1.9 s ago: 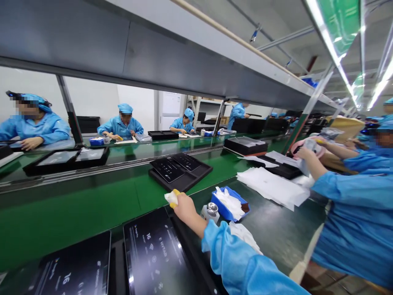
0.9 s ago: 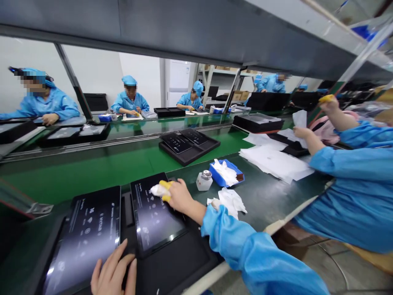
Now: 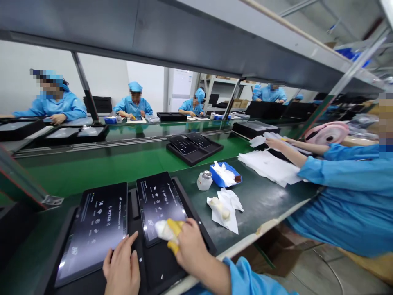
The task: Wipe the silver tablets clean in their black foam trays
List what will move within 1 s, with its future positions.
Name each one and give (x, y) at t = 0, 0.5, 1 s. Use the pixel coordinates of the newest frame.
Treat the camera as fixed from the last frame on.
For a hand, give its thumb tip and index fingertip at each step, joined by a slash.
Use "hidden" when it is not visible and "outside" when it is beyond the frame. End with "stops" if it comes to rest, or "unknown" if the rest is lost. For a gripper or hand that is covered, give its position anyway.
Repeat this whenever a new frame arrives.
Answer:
white wiping cloth: (165, 230) (176, 224) (185, 222)
left hand: (132, 249)/(136, 233) (146, 237)/(142, 220) (133, 258)/(137, 238)
right hand: (173, 242)/(170, 226) (179, 239)/(178, 228) (186, 234)/(184, 228)

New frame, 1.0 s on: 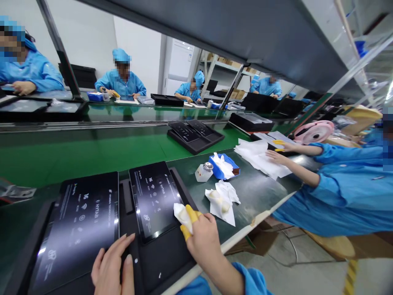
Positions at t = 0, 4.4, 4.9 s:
white wiping cloth: (182, 216) (150, 186) (135, 208)
right hand: (183, 228)/(181, 222) (152, 197)/(148, 180) (143, 215)/(133, 200)

